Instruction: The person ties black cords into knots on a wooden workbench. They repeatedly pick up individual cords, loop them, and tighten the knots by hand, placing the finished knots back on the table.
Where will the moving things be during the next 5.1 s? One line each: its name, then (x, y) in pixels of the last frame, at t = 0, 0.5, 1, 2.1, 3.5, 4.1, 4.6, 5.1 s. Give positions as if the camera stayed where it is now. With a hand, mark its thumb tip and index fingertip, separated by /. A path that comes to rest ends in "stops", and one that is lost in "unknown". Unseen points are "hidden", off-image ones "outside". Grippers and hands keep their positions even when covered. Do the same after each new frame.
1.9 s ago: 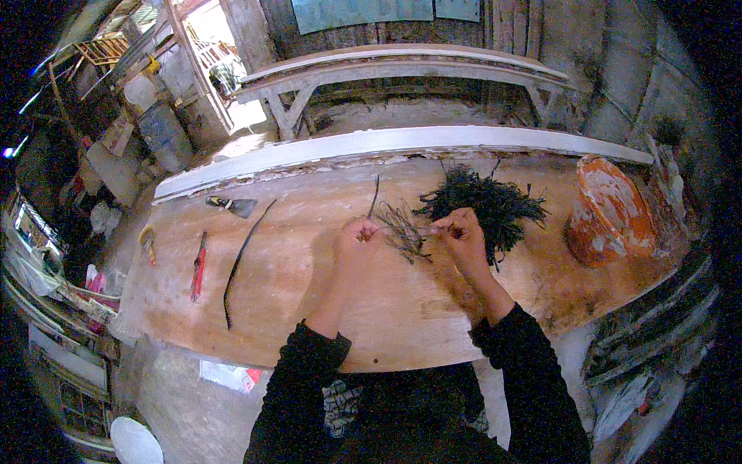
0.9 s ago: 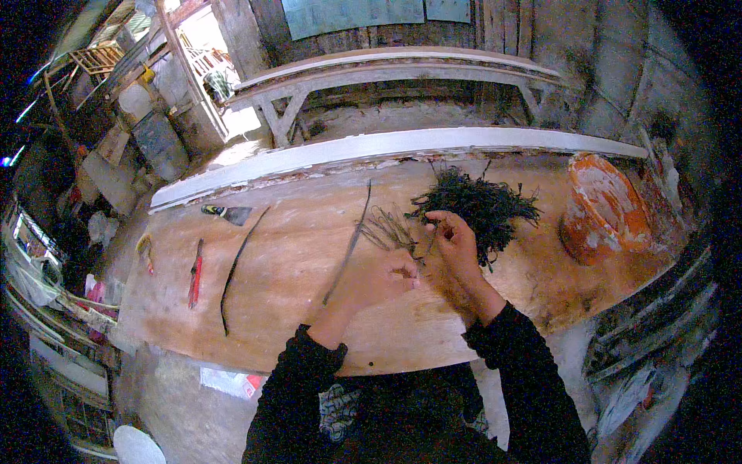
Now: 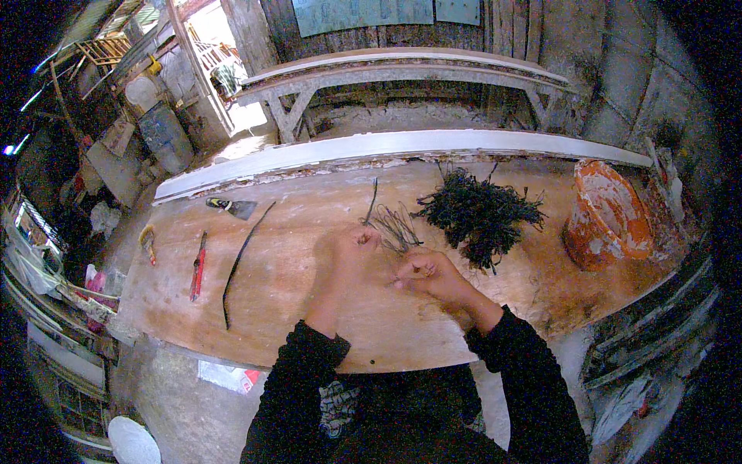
thin black cord loop: (387, 262) (431, 250) (396, 238) (440, 250) (403, 248) (433, 248) (388, 238) (378, 258)
left hand: (374, 237)/(376, 236) (420, 288)/(417, 284) (382, 234)/(376, 238) (430, 285)/(428, 279) (393, 246)/(392, 241) (439, 288)/(435, 288) (359, 222)/(362, 225) (354, 222)/(357, 226)
right hand: (401, 286)/(400, 280) (430, 235)/(430, 227) (422, 248)/(423, 242) (433, 228)/(436, 223) (412, 255)/(418, 255) (435, 226)/(438, 224) (419, 248)/(421, 248) (394, 277)/(401, 278)

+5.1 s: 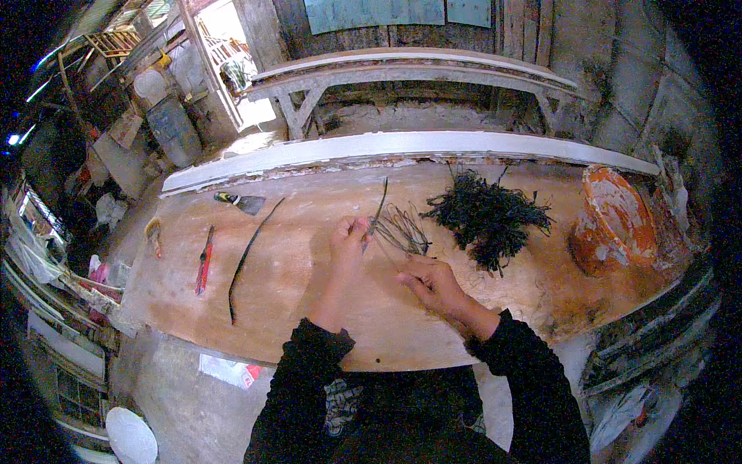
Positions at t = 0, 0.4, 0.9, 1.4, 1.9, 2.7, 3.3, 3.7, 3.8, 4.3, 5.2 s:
thin black cord loop: (386, 256) (414, 224) (420, 223) hidden hidden hidden hidden hidden hidden hidden hidden
black cord strip: (376, 218) (374, 221) (365, 215) (412, 239) (385, 219) (411, 196) (405, 213) (406, 213) (399, 213) (392, 212) (388, 213)
left hand: (363, 220)/(366, 224) (372, 230)/(363, 228) (361, 228)/(358, 226) (382, 236)/(389, 229) (352, 216)/(355, 211) (400, 238)/(399, 243) (411, 249)/(412, 247) (415, 250)/(415, 253) (411, 247)/(412, 251) (404, 243)/(409, 244) (411, 248)/(407, 246)
right hand: (402, 276)/(409, 277) (423, 247)/(429, 247) (432, 245)/(435, 228) (447, 239)/(449, 206) (444, 228)/(438, 240) (435, 240)/(436, 237) (417, 255)/(422, 251) (417, 256)/(423, 256) (416, 255)/(421, 255) (417, 261)/(416, 255) (419, 254)/(418, 257)

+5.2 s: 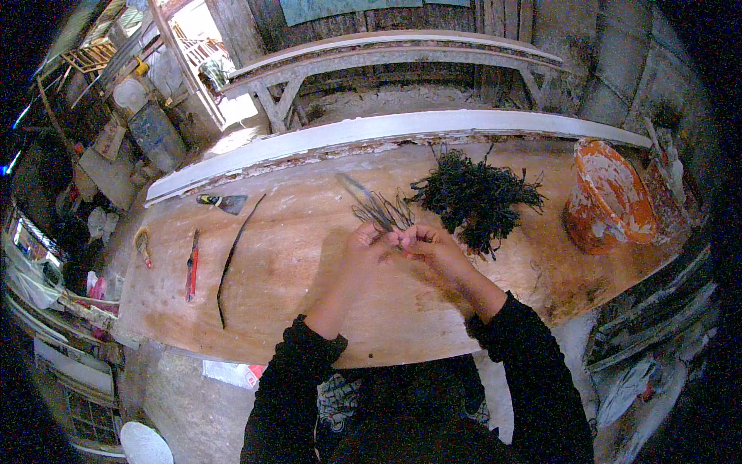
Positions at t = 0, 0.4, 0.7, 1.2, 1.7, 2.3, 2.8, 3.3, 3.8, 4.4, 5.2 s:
black cord strip: (368, 202) (401, 197) (416, 204) (405, 235) (407, 234) (402, 235) (406, 238) (344, 211) (330, 212) (322, 217) (350, 218)
left hand: (396, 236)/(392, 234) (398, 237)/(394, 236) (398, 237)/(398, 237) (401, 240)/(397, 236) (402, 245)/(397, 238) (398, 237)/(395, 231) (400, 236)/(399, 234) (343, 213)/(344, 204) (326, 210)/(324, 206) (319, 209)/(319, 205) (347, 219)/(346, 213)
right hand: (405, 242)/(404, 245) (408, 237)/(409, 238) (417, 242)/(414, 238) (411, 237)/(413, 235) (410, 236)/(409, 234) (406, 242)/(412, 239) (413, 236)/(407, 234) (350, 211)/(349, 209) (337, 210)/(335, 210) (329, 215)/(332, 216) (355, 215)/(354, 213)

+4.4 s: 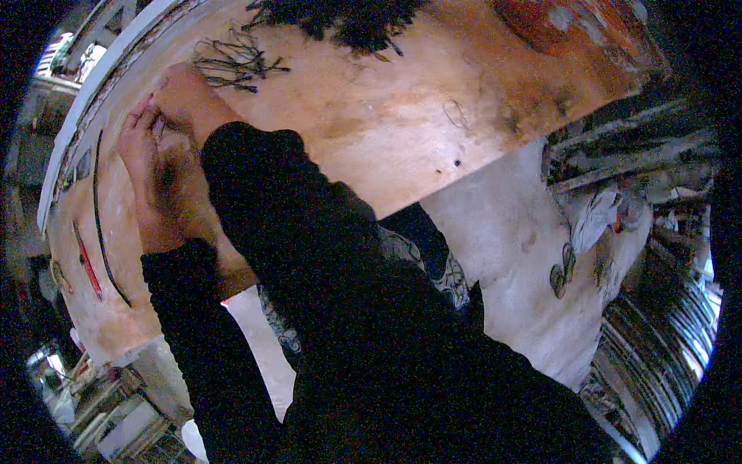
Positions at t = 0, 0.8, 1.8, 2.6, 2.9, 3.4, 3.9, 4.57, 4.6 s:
black cord strip: (155, 107) (173, 87) (156, 109) (165, 98) (135, 121) (169, 92) (159, 93) (179, 84) (184, 79)
left hand: (149, 101)/(151, 96) (170, 91)/(169, 84) (146, 101)/(147, 99) (148, 108)/(146, 99) (139, 114)/(142, 111) (158, 98)/(160, 102) (143, 114)/(143, 115) (171, 117)/(174, 110) (177, 124)/(181, 117)
right hand: (158, 99)/(164, 98) (174, 79)/(175, 78) (166, 105)/(165, 91) (175, 70)/(175, 71) (138, 140)/(131, 133) (184, 80)/(176, 72) (180, 80)/(177, 73) (180, 65)/(177, 56) (187, 54)/(185, 44)

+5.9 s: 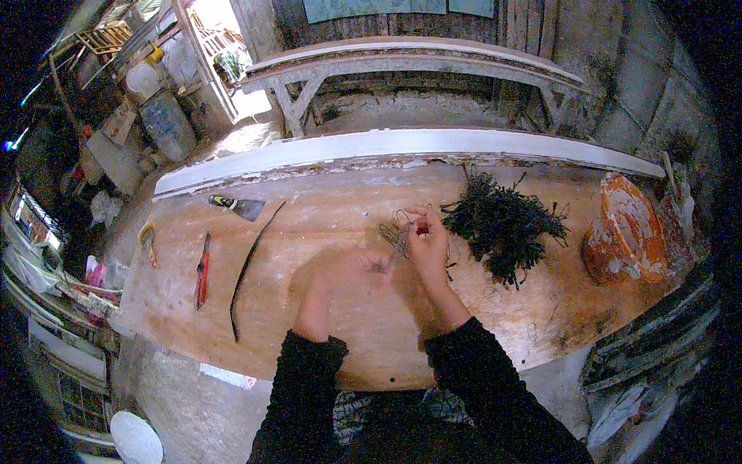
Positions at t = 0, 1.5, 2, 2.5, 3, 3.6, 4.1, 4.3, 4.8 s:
black cord strip: (397, 247) (369, 229) (344, 240) (347, 248) (381, 233) (374, 223) (331, 242) (349, 241) (401, 243)
left hand: (383, 274)/(381, 273) (351, 234)/(348, 233) (334, 223)/(332, 223) (336, 224)/(337, 222) (374, 241)/(374, 238) (356, 231)/(352, 230) (326, 224)/(325, 223) (339, 229)/(338, 226) (392, 274)/(394, 272)
right hand: (407, 223)/(406, 216) (398, 225)/(398, 225) (361, 269)/(358, 268) (359, 278)/(361, 278) (389, 234)/(392, 233) (402, 223)/(402, 219) (340, 278)/(341, 273) (354, 266)/(358, 264) (407, 216)/(406, 211)

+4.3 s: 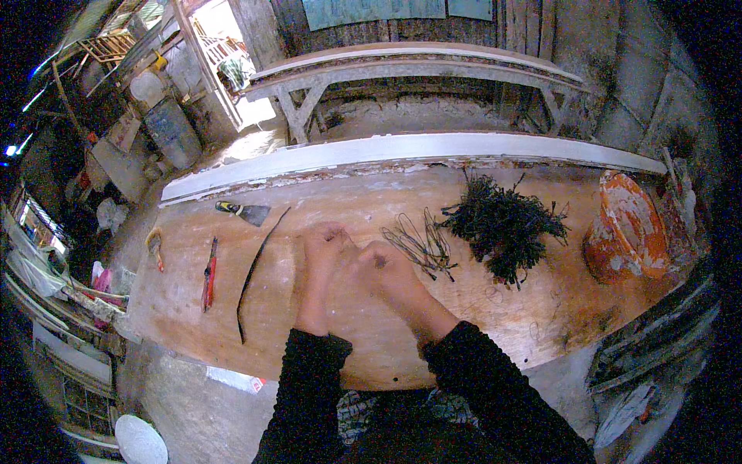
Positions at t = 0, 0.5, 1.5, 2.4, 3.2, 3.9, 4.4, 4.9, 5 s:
black cord strip: (354, 245) (404, 246) (335, 258) (393, 211) hidden hidden hidden hidden hidden
long black cord strip: (250, 270) (250, 270) (250, 270) (249, 277) (328, 241) (408, 242) (412, 256) (406, 250) (404, 249)
left hand: (344, 233)/(343, 230) (396, 276)/(397, 274) (327, 229)/(323, 226) (286, 236)/(272, 225) (323, 224)/(324, 216) (400, 244)/(400, 242) (395, 240)/(398, 241) (390, 236)/(390, 236) (389, 235)/(389, 234)
right hand: (358, 268)/(363, 267) (410, 219)/(409, 214) (342, 278)/(345, 282) (407, 231)/(412, 228) (356, 264)/(353, 261) (405, 255)/(408, 254) (414, 248)/(415, 243) (404, 263)/(409, 250) (403, 263)/(409, 249)

